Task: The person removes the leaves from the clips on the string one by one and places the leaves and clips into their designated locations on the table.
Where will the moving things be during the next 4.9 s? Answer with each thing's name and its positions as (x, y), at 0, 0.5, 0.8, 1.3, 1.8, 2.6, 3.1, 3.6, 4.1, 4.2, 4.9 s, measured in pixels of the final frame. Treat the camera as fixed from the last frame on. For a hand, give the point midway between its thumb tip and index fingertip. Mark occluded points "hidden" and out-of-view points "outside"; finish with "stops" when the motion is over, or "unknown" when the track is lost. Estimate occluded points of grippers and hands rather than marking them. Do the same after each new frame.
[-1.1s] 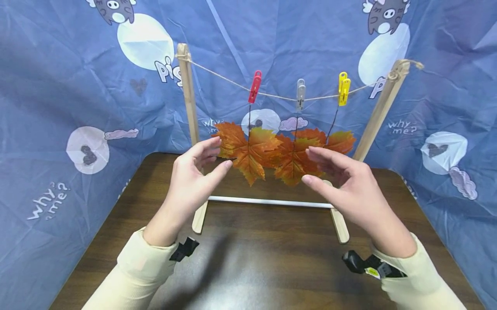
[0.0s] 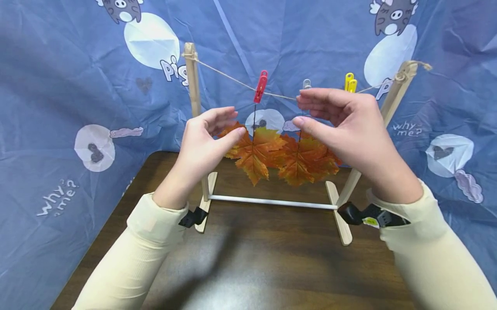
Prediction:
orange maple leaf: (253, 152) (253, 152) (253, 152) (253, 152) (254, 153) (254, 154) (252, 158) (246, 166) (239, 180) (236, 183) (230, 204)
red clothespin: (260, 87) (260, 87) (260, 87) (260, 87) (259, 89) (259, 87) (263, 81) (274, 69) (289, 66) (294, 68) (315, 99)
left hand: (239, 122) (242, 114) (247, 113) (255, 114) (255, 117) (254, 118) (253, 121) (249, 130) (242, 144) (241, 149) (236, 168)
right hand: (292, 111) (281, 90) (275, 81) (264, 79) (257, 88) (257, 86) (263, 73) (276, 62) (293, 62) (297, 66) (315, 104)

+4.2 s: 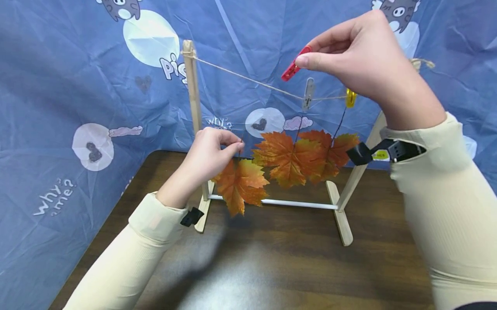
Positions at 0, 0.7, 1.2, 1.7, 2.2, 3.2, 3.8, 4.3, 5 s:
orange maple leaf: (236, 183) (230, 203) (228, 220) (223, 241) (220, 254) (220, 267) (222, 273) stops
red clothespin: (295, 65) (318, 97) (321, 144) (320, 175) (320, 192) (316, 216) (317, 219) (318, 222) (317, 224)
left hand: (241, 148) (237, 167) (235, 181) (234, 197) (234, 210) (238, 221) (239, 230) (243, 232) (247, 234)
right hand: (298, 64) (317, 102) (318, 147) (314, 174) (313, 192) (313, 215) (314, 219) (315, 222) (314, 225)

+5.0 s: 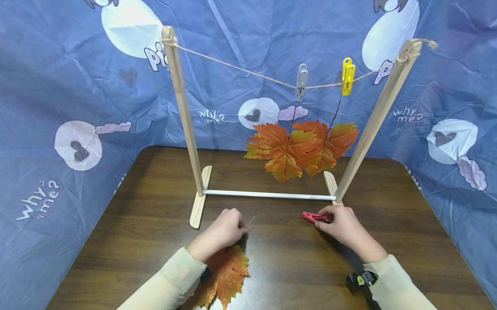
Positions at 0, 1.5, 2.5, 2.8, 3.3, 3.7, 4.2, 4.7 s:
left hand: (243, 228) (244, 217) (248, 197) (248, 189) (254, 178) (260, 167) (263, 156) (265, 141)
right hand: (311, 217) (313, 212) (310, 198) (311, 193) (314, 179) (316, 166) (317, 149) (319, 125)

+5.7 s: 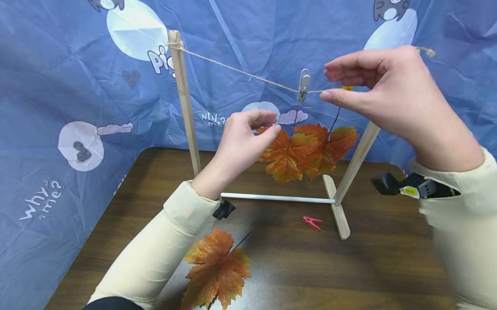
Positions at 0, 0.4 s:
right hand: (317, 88) (318, 75)

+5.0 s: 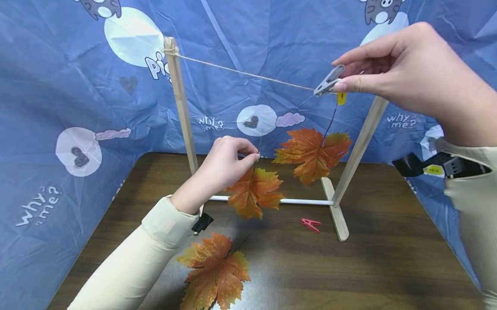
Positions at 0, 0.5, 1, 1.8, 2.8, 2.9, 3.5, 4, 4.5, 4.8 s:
orange maple leaf: (253, 189) (243, 199) (230, 212) (221, 232) (209, 258) (208, 258) (206, 267) (206, 270) (208, 273) (210, 274)
gray clothespin: (328, 82) (326, 110) (327, 147) (320, 178) (309, 206) (309, 206) (306, 216) (305, 223) (304, 228) (304, 233)
left hand: (256, 157) (248, 163) (238, 173) (231, 188) (224, 208) (225, 209) (224, 217) (224, 220) (225, 224) (225, 227)
right hand: (332, 79) (333, 114) (328, 148) (317, 176) (308, 203) (308, 204) (306, 212) (306, 219) (304, 226) (305, 229)

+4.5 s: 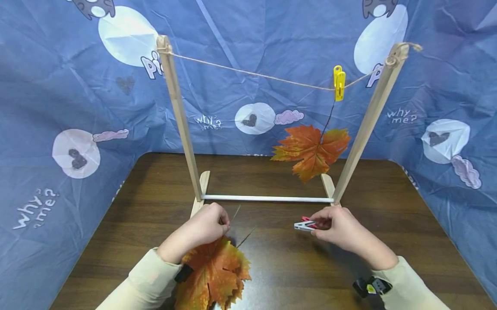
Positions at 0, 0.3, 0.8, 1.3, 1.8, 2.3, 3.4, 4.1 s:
left hand: (226, 224) (226, 227) (227, 230) (228, 233) (228, 233) (228, 231) (241, 206) (257, 192)
right hand: (305, 223) (306, 227) (306, 230) (307, 233) (308, 234) (308, 234) (313, 205) (321, 192)

